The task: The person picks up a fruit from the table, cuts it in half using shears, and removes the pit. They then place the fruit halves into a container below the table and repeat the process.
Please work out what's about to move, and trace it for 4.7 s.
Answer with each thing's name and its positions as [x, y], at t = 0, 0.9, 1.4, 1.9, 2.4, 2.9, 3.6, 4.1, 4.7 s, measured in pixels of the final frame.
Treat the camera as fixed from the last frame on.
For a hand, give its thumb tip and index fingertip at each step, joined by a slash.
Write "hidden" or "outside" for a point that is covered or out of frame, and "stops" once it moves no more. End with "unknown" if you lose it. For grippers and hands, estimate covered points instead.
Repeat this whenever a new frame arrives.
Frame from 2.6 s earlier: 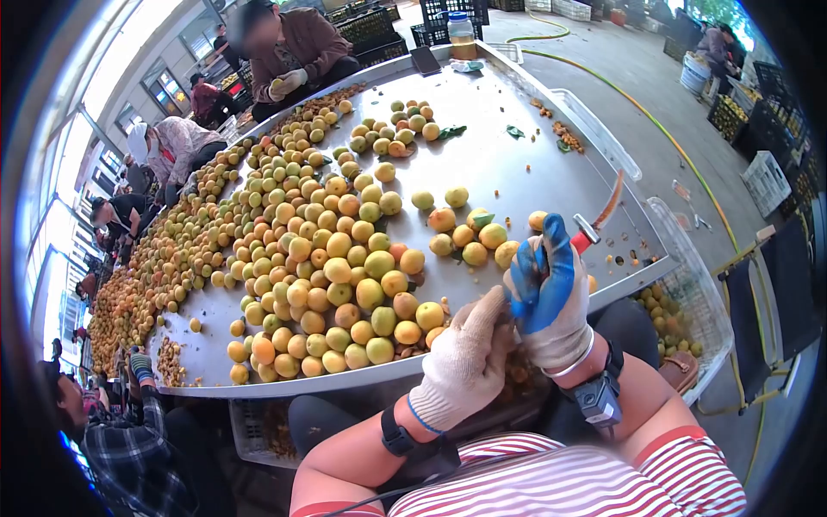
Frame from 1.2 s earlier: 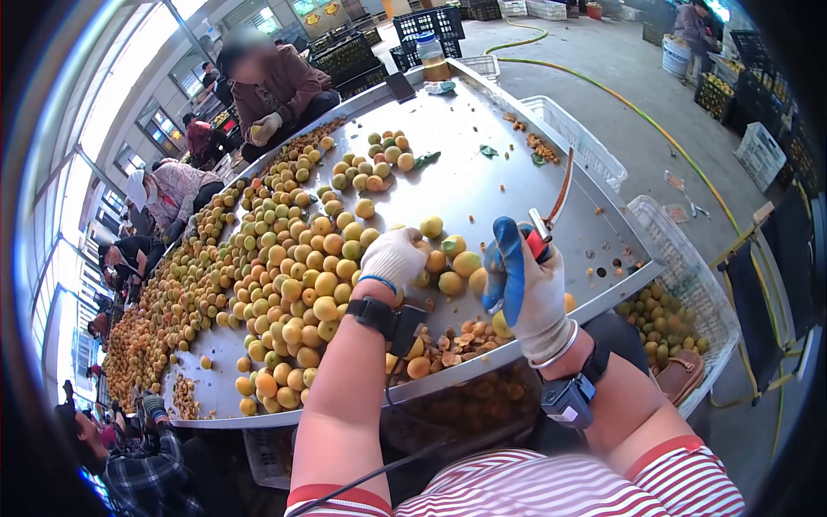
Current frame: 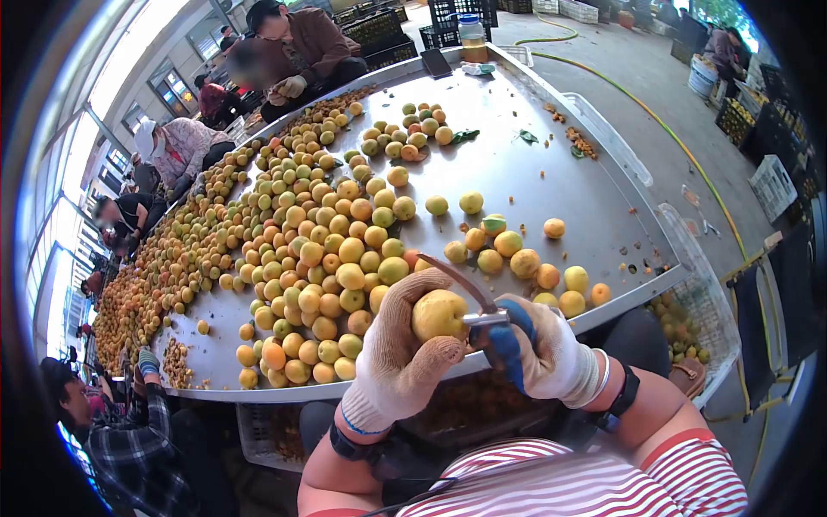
red-handled curved knife: [483, 317] [472, 301] [478, 330] [458, 341] [467, 337] [460, 331] [455, 336] [481, 291] [519, 281]
yellow-orange apricot: [439, 317] [445, 312] [418, 296] [414, 300] [432, 301] [424, 292] [343, 284] [446, 315] hidden
left hand: [457, 342]/[441, 281] [467, 330]/[448, 283] [416, 324]/[412, 249] [392, 332]/[412, 255] [448, 331]/[429, 259] [428, 308]/[426, 259] [315, 292]/[365, 255] [443, 326]/[435, 288] [454, 315]/[463, 309]
right hand: [492, 330]/[486, 336] [477, 308]/[473, 349] [482, 349]/[469, 336] [459, 362]/[457, 332] [463, 351]/[466, 327] [463, 347]/[471, 327] [458, 347]/[455, 329] [457, 306]/[457, 284] [481, 300]/[484, 287]

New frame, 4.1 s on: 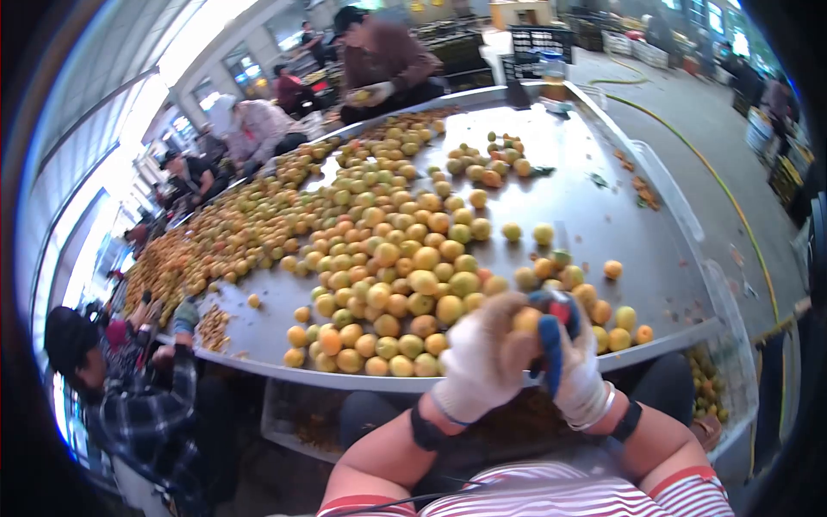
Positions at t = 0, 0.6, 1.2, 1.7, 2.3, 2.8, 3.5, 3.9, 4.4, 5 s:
red-handled curved knife: [558, 308] [585, 307] [580, 297] [573, 310] [587, 278] [576, 317] [538, 368] [559, 365] [540, 381] [533, 376]
yellow-orange apricot: [527, 323] hidden hidden hidden [553, 329] [520, 328] [508, 327] [509, 341] stops
left hand: [527, 330]/[520, 299] [530, 326]/[536, 323] [538, 323]/[532, 315] [522, 320]/[533, 333] [561, 358]/[552, 296] [539, 367]/[514, 287] [531, 366]/[499, 291] [533, 388]/[502, 304] [538, 402]/[494, 309] [543, 395]/[495, 304]
right hand: [538, 317]/[538, 299] [551, 319]/[555, 308] [554, 311]/[548, 304] [549, 323]/[554, 309] [564, 291]/[554, 290] [572, 332]/[565, 322] [536, 384]/[534, 360] [556, 382]/[548, 364] [541, 397]/[541, 370] [529, 391]/[530, 360]

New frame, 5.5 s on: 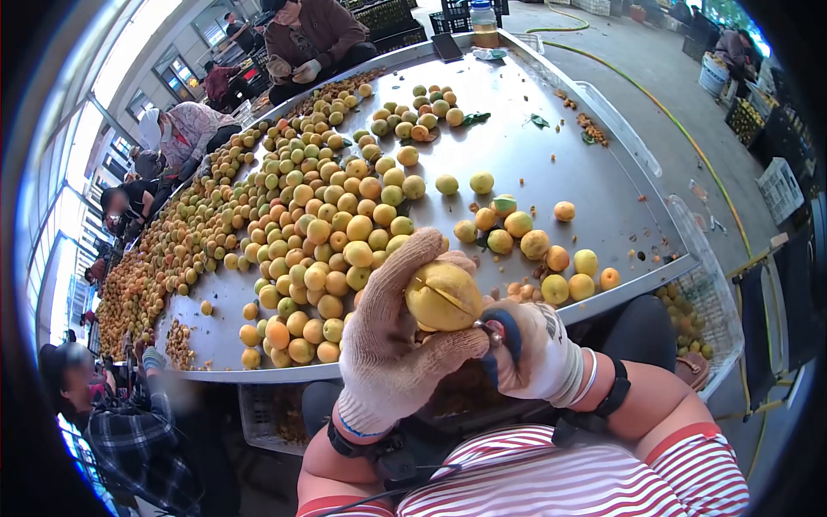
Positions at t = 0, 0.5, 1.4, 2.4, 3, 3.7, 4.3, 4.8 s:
red-handled curved knife: [483, 326] [483, 317] [470, 316] [489, 298] [528, 271] [519, 320] [684, 230] [648, 255]
yellow-orange apricot: [443, 297] [452, 286] [439, 279] [391, 259] [482, 292] [443, 285] [502, 315] [520, 323]
left hand: [484, 338]/[431, 239] [483, 320]/[437, 236] [421, 281]/[453, 252] [366, 256]/[408, 243] [485, 291]/[490, 275] [408, 250]/[463, 249] [502, 326]/[506, 277] [531, 336]/[526, 291]
right hand: [478, 345]/[480, 315] [478, 333]/[482, 304] [473, 331]/[465, 321] [474, 322]/[475, 312] [487, 288]/[491, 278] [495, 357]/[483, 344] [644, 233]/[607, 292] [581, 247]/[562, 252]

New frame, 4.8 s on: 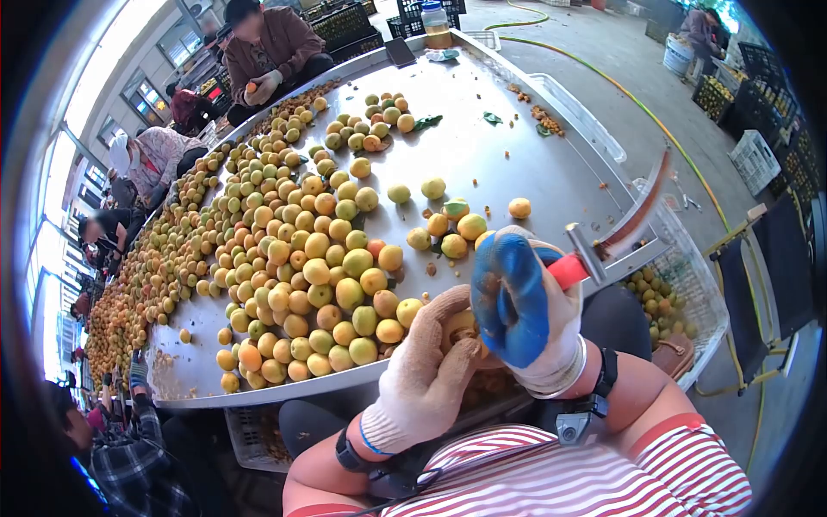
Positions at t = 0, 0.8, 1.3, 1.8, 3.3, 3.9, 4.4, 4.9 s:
red-handled curved knife: [587, 255] [513, 237] [440, 309] [509, 214] [423, 282] [439, 283] [445, 251] [453, 240]
yellow-orange apricot: [463, 332] hidden hidden hidden hidden hidden [468, 353] [483, 353]
left hand: [474, 346]/[468, 299] [469, 329]/[469, 296] [476, 350]/[478, 317] [458, 320]/[461, 269] [426, 324]/[413, 282] [421, 317]/[413, 294] [478, 365]/[480, 333] [476, 342]/[487, 325]
right hand: [505, 253]/[486, 260] [459, 251]/[443, 256] [422, 313]/[423, 309] [468, 209]/[456, 233] [409, 318]/[419, 296] [433, 301]/[428, 283] [437, 267]/[437, 274] [442, 256]/[448, 266]

